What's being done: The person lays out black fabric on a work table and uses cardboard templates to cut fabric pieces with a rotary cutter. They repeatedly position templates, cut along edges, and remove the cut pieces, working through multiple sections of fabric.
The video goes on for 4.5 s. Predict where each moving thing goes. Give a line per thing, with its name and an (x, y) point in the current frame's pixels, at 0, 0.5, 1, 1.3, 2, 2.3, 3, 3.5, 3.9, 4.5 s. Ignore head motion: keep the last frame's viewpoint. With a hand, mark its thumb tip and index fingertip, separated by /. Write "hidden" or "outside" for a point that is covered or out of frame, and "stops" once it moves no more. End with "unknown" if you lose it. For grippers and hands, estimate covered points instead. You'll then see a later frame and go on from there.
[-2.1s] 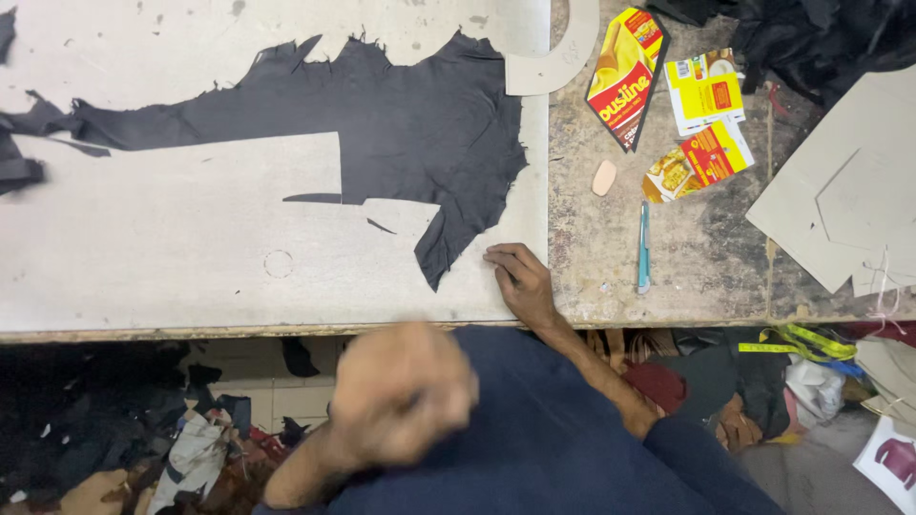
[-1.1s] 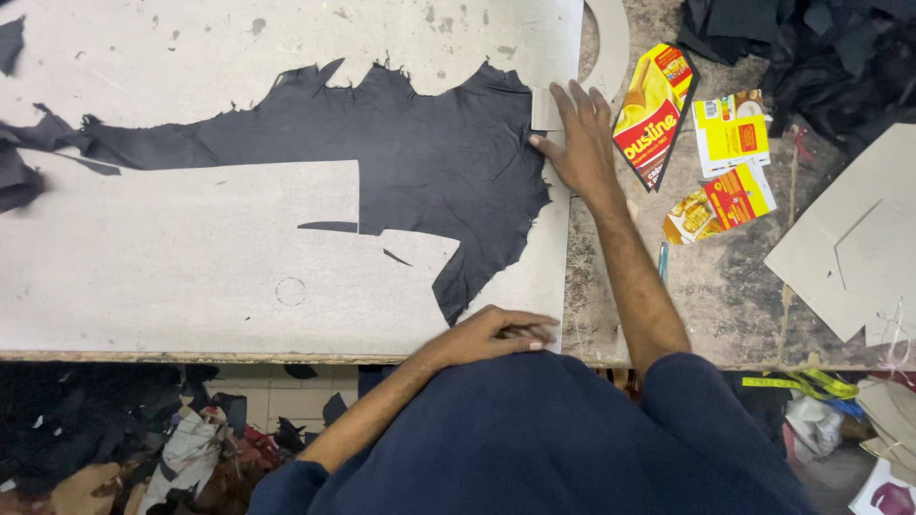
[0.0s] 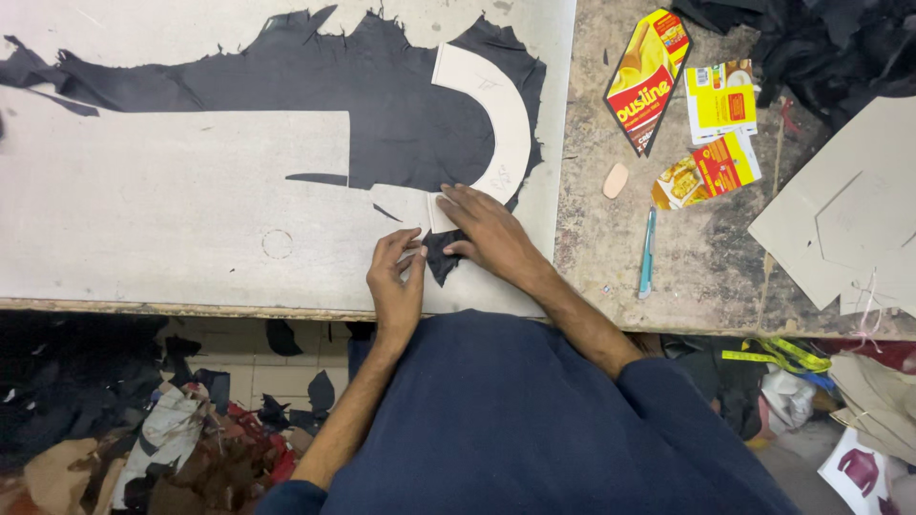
C-shaped cardboard template: (512, 129) (509, 141) (502, 135) (497, 133) (494, 132) (494, 131) (506, 115) (504, 114) (508, 111) (515, 108)
left hand: (421, 251)/(419, 229) (450, 218)/(441, 189) (451, 230)/(443, 198) (451, 229)/(444, 202) (452, 232)/(445, 211) (446, 228)/(439, 205) (458, 212)/(450, 190) (459, 211)/(451, 188) (471, 211)/(459, 190) (439, 120)/(430, 89)
right hand: (449, 251)/(442, 201) (505, 240)/(500, 213) (488, 237)/(485, 205) (497, 228)/(489, 196) (499, 223)/(488, 194) (497, 224)/(485, 196) (496, 225)/(487, 196) (494, 225)/(487, 196) (496, 228)/(490, 200) (508, 226)/(520, 196)

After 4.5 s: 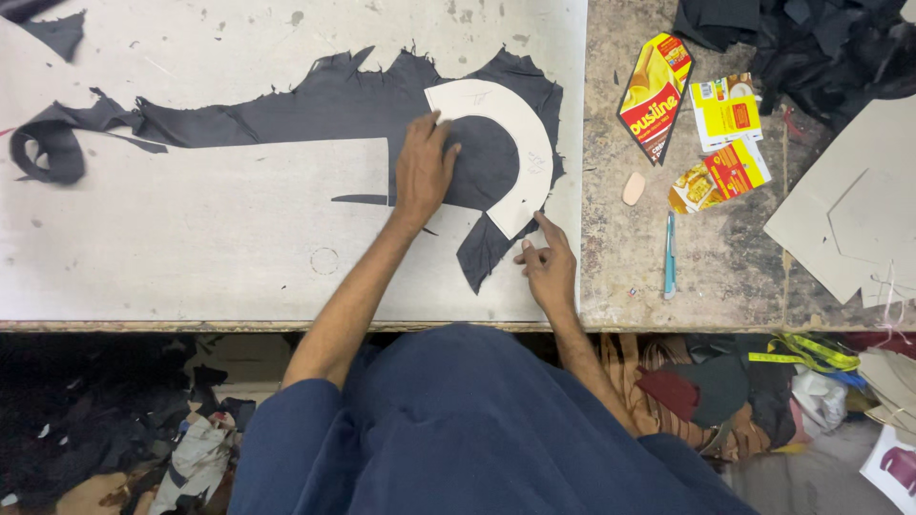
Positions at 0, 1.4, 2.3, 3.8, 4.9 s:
C-shaped cardboard template: (531, 133) (479, 177) (482, 170) (477, 164) (567, 201)
left hand: (456, 148)/(446, 121) (402, 150)/(391, 113) (424, 189)/(409, 124) (471, 195)/(447, 155) (427, 166)/(409, 120)
right hand: (526, 244)/(536, 215) (543, 151)/(523, 130) (618, 190)/(625, 162) (489, 264)/(497, 230) (556, 253)/(589, 235)

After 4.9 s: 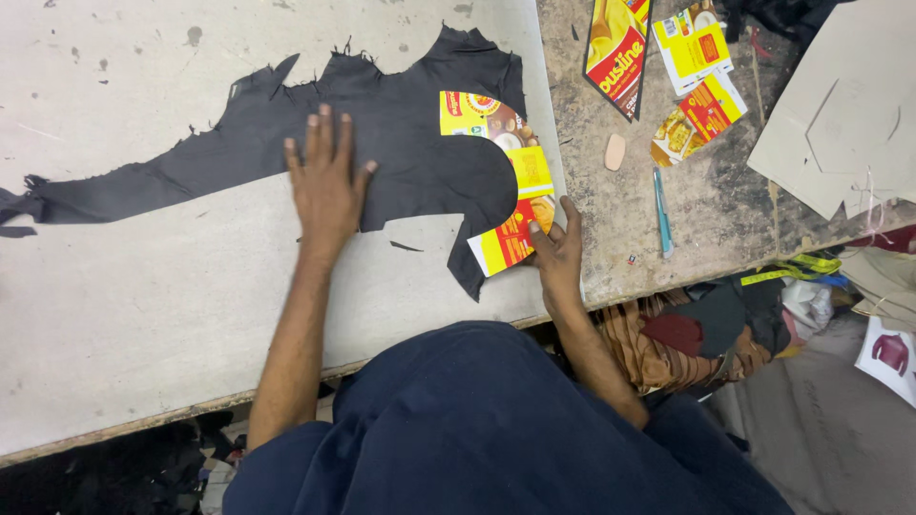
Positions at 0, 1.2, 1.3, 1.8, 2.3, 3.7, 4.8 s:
C-shaped cardboard template: (531, 169) (383, 124) (367, 112) (374, 104) stops
large ragged black fabric piece: (432, 154) (432, 154) (432, 154) (429, 114) (434, 112) (461, 131) (461, 131)
left hand: (376, 163)/(344, 116) (281, 180)/(276, 166) (253, 159)/(229, 143) (234, 143)/(193, 140) (223, 146)/(192, 152) (304, 166)/(296, 155) (414, 154)/(344, 81)
right hand: (532, 226)/(560, 198) (453, 191)/(464, 147) (443, 179)/(451, 133) (452, 169)/(449, 134) (391, 163)/(376, 131) (467, 166)/(459, 149) (613, 169)/(620, 144)

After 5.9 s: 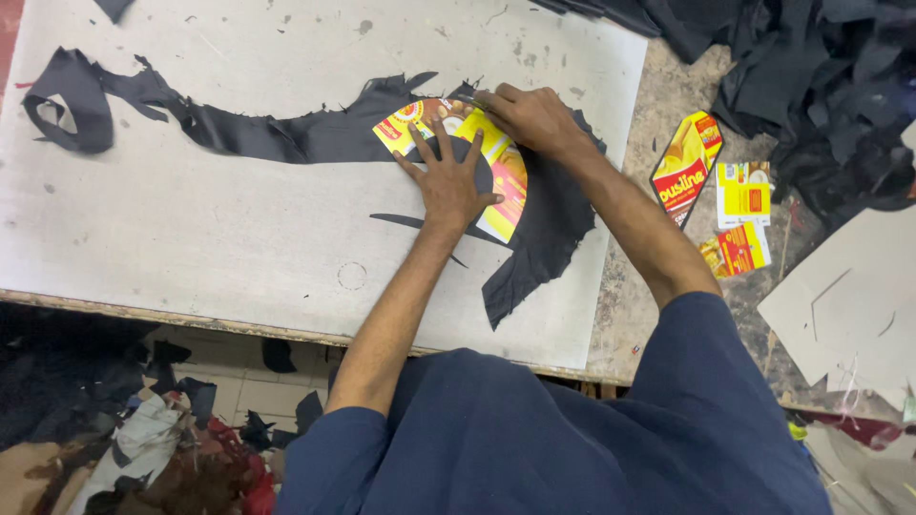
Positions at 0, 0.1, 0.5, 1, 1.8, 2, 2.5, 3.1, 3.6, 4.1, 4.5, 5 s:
blue cutter knife: (478, 103) (455, 101) (457, 106) (490, 121) (531, 269) (510, 312) (489, 226) (520, 252) (416, 102) (372, 124) (442, 98) (444, 137)
left hand: (501, 201)/(480, 131) (504, 203)/(486, 136) (506, 216)/(488, 146) (493, 211)/(477, 140) (528, 228)/(498, 157) (529, 228)/(501, 158) (490, 207)/(481, 131) (469, 199)/(459, 123) (482, 206)/(469, 138) (493, 223)/(476, 157) (487, 215)/(472, 136) (461, 170)/(452, 119)
right hand: (490, 117)/(480, 93) (471, 114)/(461, 95) (471, 121)/(458, 107) (494, 136)/(487, 120) (519, 276)/(532, 261) (498, 317)/(512, 300) (492, 241)/(481, 223) (528, 265)/(515, 249) (433, 100)/(408, 92) (396, 127)/(377, 121) (448, 104)/(440, 91) (521, 108)/(512, 89)

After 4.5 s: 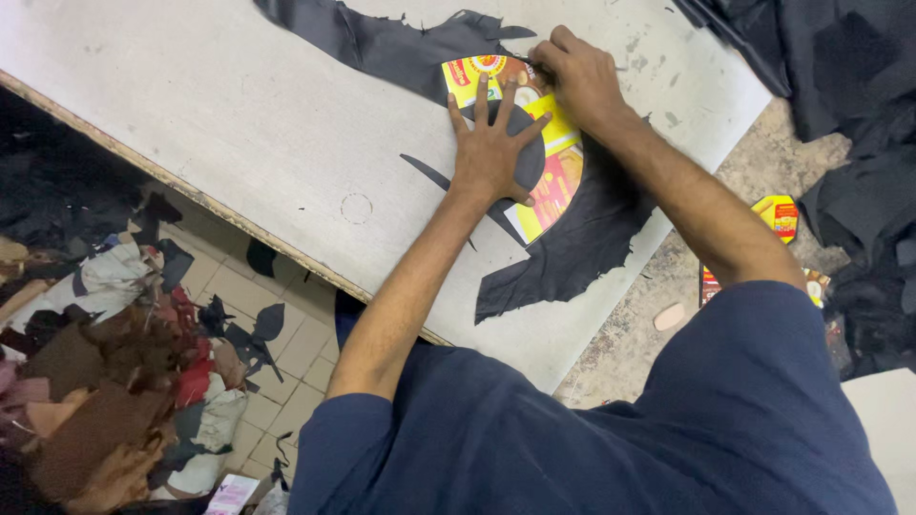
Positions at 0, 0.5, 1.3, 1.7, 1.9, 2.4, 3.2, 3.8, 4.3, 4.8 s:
C-shaped cardboard template: (550, 117) (550, 117) (550, 117) (550, 117) (550, 117) (550, 117) (550, 117) (550, 117) (550, 117) (577, 126)
blue cutter knife: (538, 63) (527, 108) (509, 178) (505, 116) (500, 118) (548, 117) (576, 198) (522, 267) (453, 261) (570, 170)
small black fabric offcut: hidden hidden hidden hidden hidden hidden hidden (537, 213) (418, 254) (322, 256)
left hand: (525, 206)/(547, 120) (520, 150)/(534, 94) (503, 95)/(541, 93) (502, 86)/(535, 76) (498, 85)/(530, 81) (520, 85)/(508, 77) (549, 137)/(570, 132) (543, 149)/(592, 162) (556, 132)/(594, 130) (524, 83)/(542, 56)
right hand: (538, 76)/(536, 58) (610, 112)/(610, 88) (510, 192)/(504, 170) (524, 123)/(501, 114) (526, 125)/(498, 118) (555, 133)/(541, 114) (574, 205)/(580, 189) (517, 265)/(530, 258) (479, 264)/(481, 247) (525, 183)/(588, 164)

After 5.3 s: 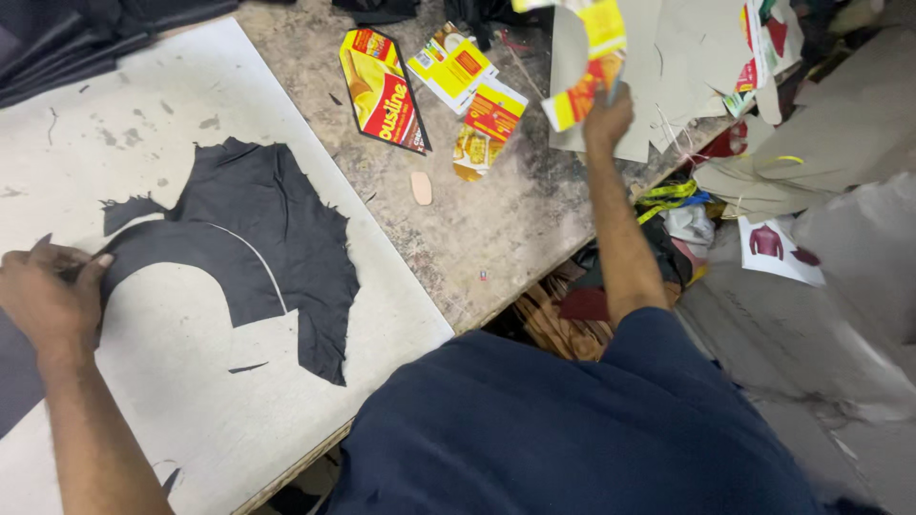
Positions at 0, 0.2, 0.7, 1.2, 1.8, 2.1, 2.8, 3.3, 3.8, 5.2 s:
C-shaped cardboard template: (604, 29) (601, 65) (590, 67) stops
blue cutter knife: (613, 92) (622, 117) (513, 177) (514, 191) (521, 211) (514, 204) (530, 139) (541, 94) (453, 252) (372, 265)
round-tipped red and yellow cardboard template: (488, 129) (488, 129) (488, 129) (488, 129) (488, 129) (488, 129) (473, 129) (483, 122) (358, 349) (289, 239)
curved black fabric cutout: (200, 246) (186, 250) (237, 250) (113, 205) (170, 68) hidden hidden hidden hidden hidden
left hand: (108, 266)/(84, 262) (86, 260)/(68, 273) (199, 252)/(154, 248) (100, 198)/(71, 173) (172, 24)/outside (249, 83)/(251, 30) (409, 327)/(367, 266) (444, 358)/(451, 338) (413, 298)/(396, 267) (317, 180)/(310, 165)
right hand: (601, 72)/(608, 73) (605, 107)/(647, 93) (515, 181)/(514, 158) (514, 199)/(513, 180) (520, 216)/(518, 196) (514, 209)/(512, 190) (475, 148)/(496, 68) (507, 124)/(527, 107) (428, 260)/(422, 243) (359, 285)/(355, 244)

